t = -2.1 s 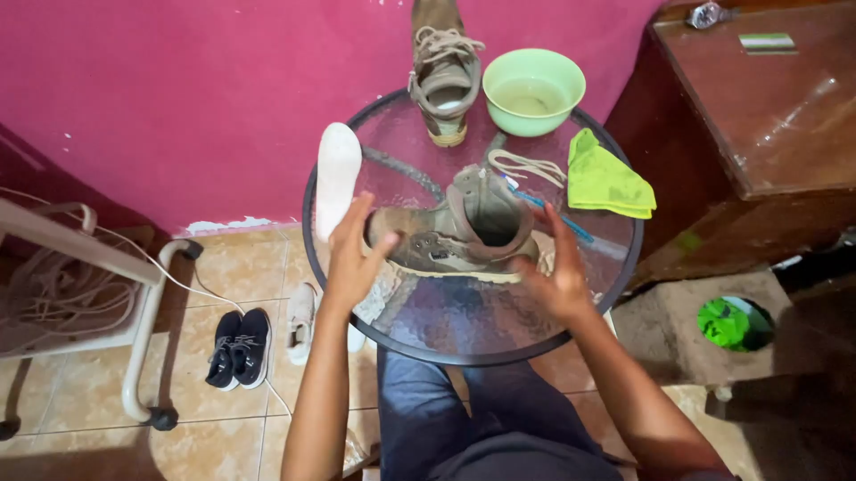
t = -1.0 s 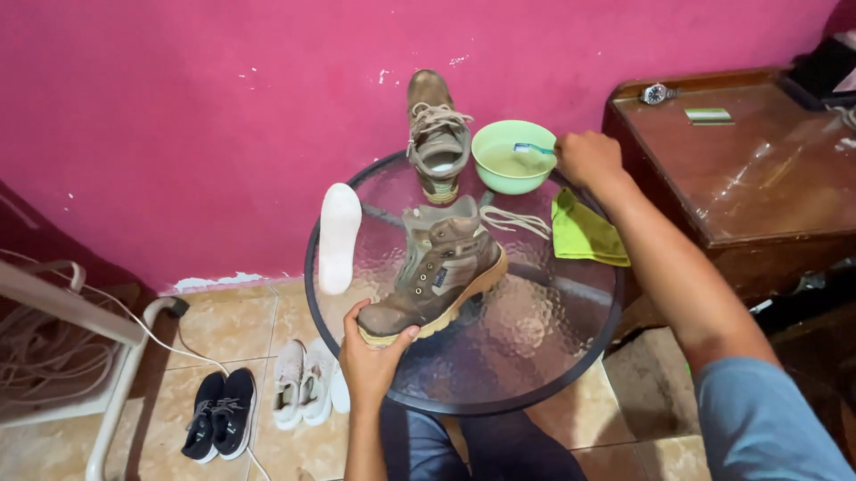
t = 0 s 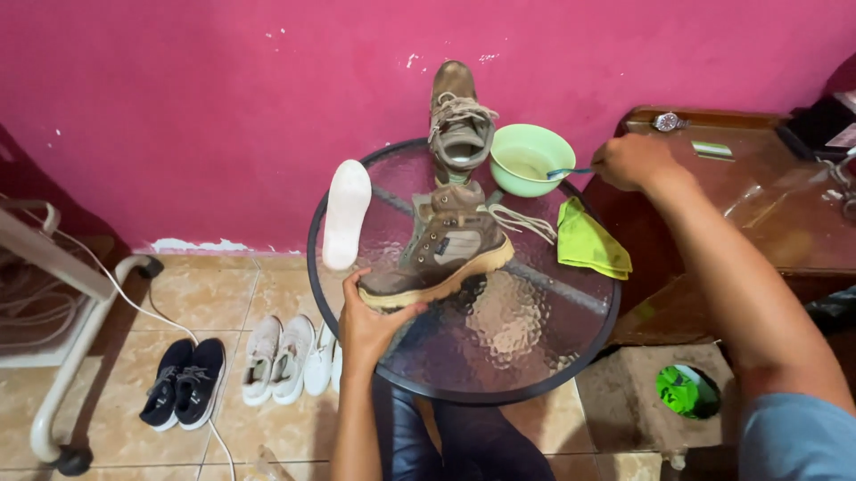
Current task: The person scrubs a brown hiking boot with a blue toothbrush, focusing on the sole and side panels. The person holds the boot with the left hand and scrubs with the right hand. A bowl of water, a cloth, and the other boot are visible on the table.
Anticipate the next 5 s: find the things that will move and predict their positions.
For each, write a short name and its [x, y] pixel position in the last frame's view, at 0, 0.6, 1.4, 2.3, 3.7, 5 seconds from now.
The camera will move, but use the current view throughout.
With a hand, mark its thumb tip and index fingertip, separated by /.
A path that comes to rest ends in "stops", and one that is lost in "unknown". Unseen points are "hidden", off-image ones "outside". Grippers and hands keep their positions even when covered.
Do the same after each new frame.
blue toothbrush: [578, 170] [583, 183] [594, 210] [498, 273] [530, 274] [523, 277]
left hand: [429, 310]/[366, 269] [421, 298]/[377, 265] [424, 299]/[376, 265] [417, 290]/[373, 261] [415, 290]/[370, 263] [406, 278]/[367, 256]
right hand: [597, 171]/[595, 164] [608, 195]/[605, 190] [610, 247]/[601, 244] [507, 312]/[502, 293] [524, 301]/[521, 292] [523, 306]/[518, 294]

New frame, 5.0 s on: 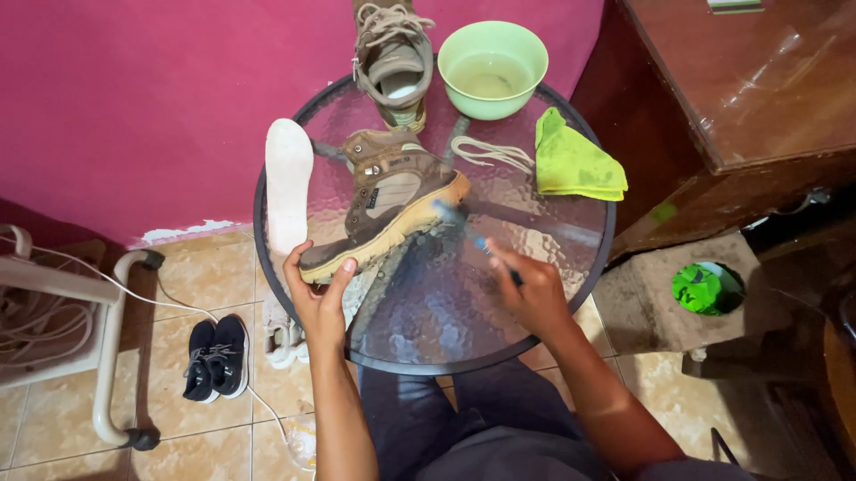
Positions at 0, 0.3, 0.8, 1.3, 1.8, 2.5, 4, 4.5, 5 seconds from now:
blue toothbrush: [477, 240] [479, 237] [485, 225] [491, 216] [488, 220] [483, 234] [468, 233] [481, 237] [467, 246]
left hand: [351, 261]/[304, 243] [348, 260]/[301, 243] [358, 268]/[305, 247] stops
right hand: [493, 264]/[486, 251] [492, 254]/[487, 242] [496, 252]/[496, 238] [509, 244]/[501, 224] [503, 248]/[497, 229] [497, 256]/[490, 240] [492, 264]/[486, 259] [495, 258]/[490, 248] [483, 269]/[483, 259]

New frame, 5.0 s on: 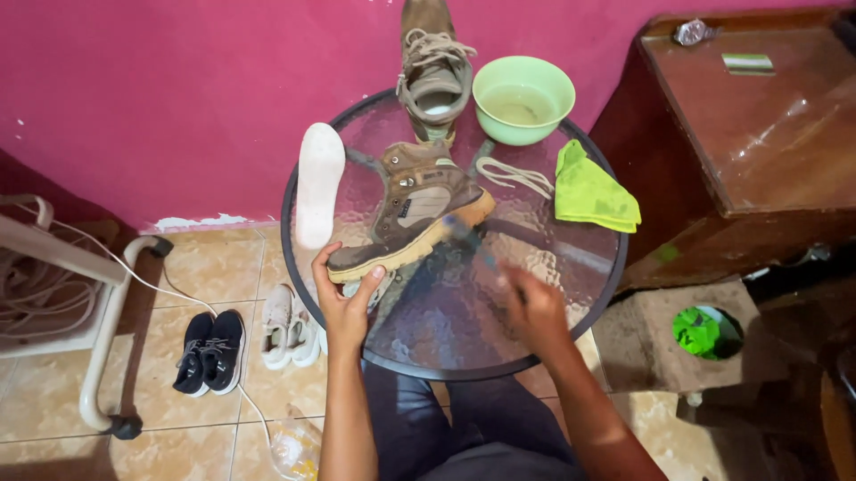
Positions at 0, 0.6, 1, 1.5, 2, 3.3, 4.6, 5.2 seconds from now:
blue toothbrush: [486, 258] [510, 241] [510, 245] [496, 251] [483, 253] [472, 256] [456, 272] [496, 243]
left hand: [383, 270]/[336, 244] [382, 266]/[333, 241] [382, 265]/[336, 240] [379, 263]/[332, 238] [376, 268]/[337, 245] [381, 267]/[334, 241] [389, 273]/[330, 241] [367, 261]/[332, 242]
right hand: [499, 281]/[499, 272] [525, 269]/[522, 258] [524, 272]/[521, 270] [511, 283]/[507, 278] [503, 284]/[494, 262] [486, 281]/[486, 266] [471, 302]/[465, 284] [515, 268]/[509, 255]

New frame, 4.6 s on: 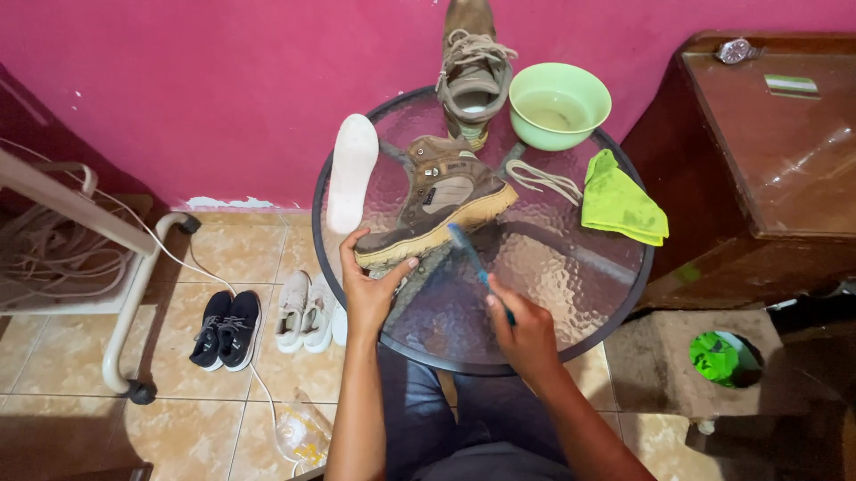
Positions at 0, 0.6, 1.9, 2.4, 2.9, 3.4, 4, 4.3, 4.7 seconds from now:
blue toothbrush: [479, 269] [519, 244] [542, 233] [540, 234] [529, 235] [522, 245] [500, 256] [495, 263] [482, 269]
left hand: [414, 264]/[360, 229] [394, 250]/[362, 230] [397, 255]/[365, 233] [411, 259]/[365, 232] [409, 257]/[365, 233] [409, 257]/[365, 233] [412, 258]/[370, 233] [410, 257]/[368, 231] [419, 265]/[364, 230]
right hand: [491, 298]/[486, 281] [536, 270]/[531, 257] [551, 257]/[547, 241] [545, 257]/[545, 241] [540, 265]/[538, 248] [533, 272]/[530, 255] [513, 280]/[509, 266] [517, 278]/[514, 282] [492, 294]/[486, 281]

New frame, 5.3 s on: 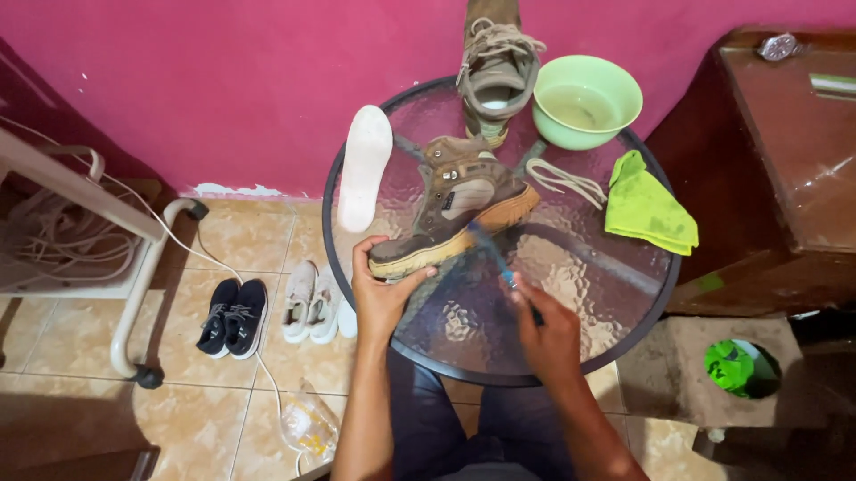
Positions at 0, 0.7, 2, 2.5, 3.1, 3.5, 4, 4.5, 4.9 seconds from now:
blue toothbrush: [504, 270] [483, 273] [448, 286] [439, 284] [440, 295] [441, 284] [449, 283] [457, 278] [429, 297]
left hand: [434, 272]/[381, 237] [429, 273]/[374, 237] [426, 273]/[382, 239] [430, 278]/[371, 233] [428, 278]/[356, 225] [432, 280]/[365, 225] stops
right hand: [517, 296]/[516, 279] [494, 301]/[492, 281] [466, 309]/[461, 293] [456, 308]/[451, 295] [463, 315]/[457, 297] [466, 303]/[460, 289] [479, 296]/[471, 283] [486, 294]/[477, 274] [456, 307]/[442, 298]

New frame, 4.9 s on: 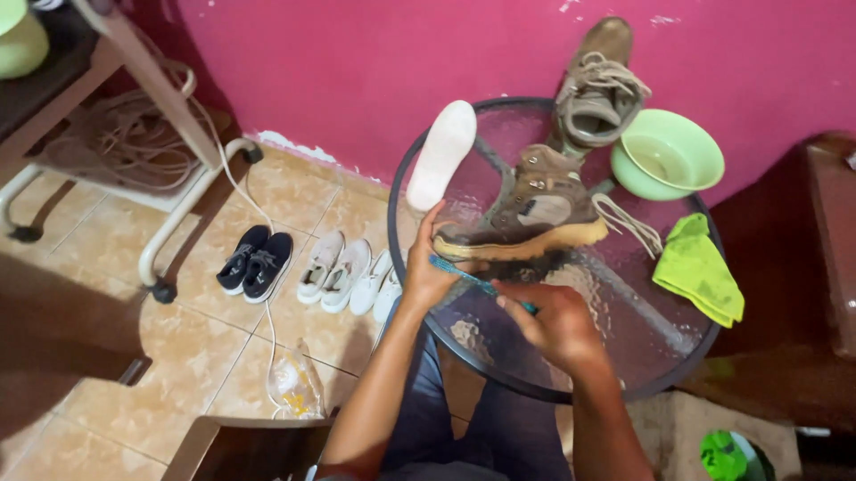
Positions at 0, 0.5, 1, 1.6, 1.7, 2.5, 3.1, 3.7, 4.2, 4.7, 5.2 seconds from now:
blue toothbrush: [481, 283] [514, 273] [526, 294] [559, 282] [539, 295] [569, 281] [614, 276] [567, 290] [534, 298] [505, 296] [491, 289]
left hand: [486, 271]/[442, 201] [487, 268]/[458, 222] [488, 268]/[457, 219] [487, 267]/[455, 219] [488, 268]/[456, 219] [479, 267]/[458, 218] [480, 273]/[462, 226] [492, 277]/[468, 231] [491, 277]/[472, 231] [485, 273]/[469, 229] [479, 272]/[465, 228]
right hand: [504, 300]/[493, 288] [529, 299]/[527, 279] [536, 318]/[533, 305] [556, 312]/[561, 296] [539, 317]/[544, 299] [571, 310]/[573, 295] [613, 300]/[612, 295] [566, 312]/[567, 312] [535, 325]/[538, 309] [512, 323]/[512, 306] [502, 314]/[500, 296]

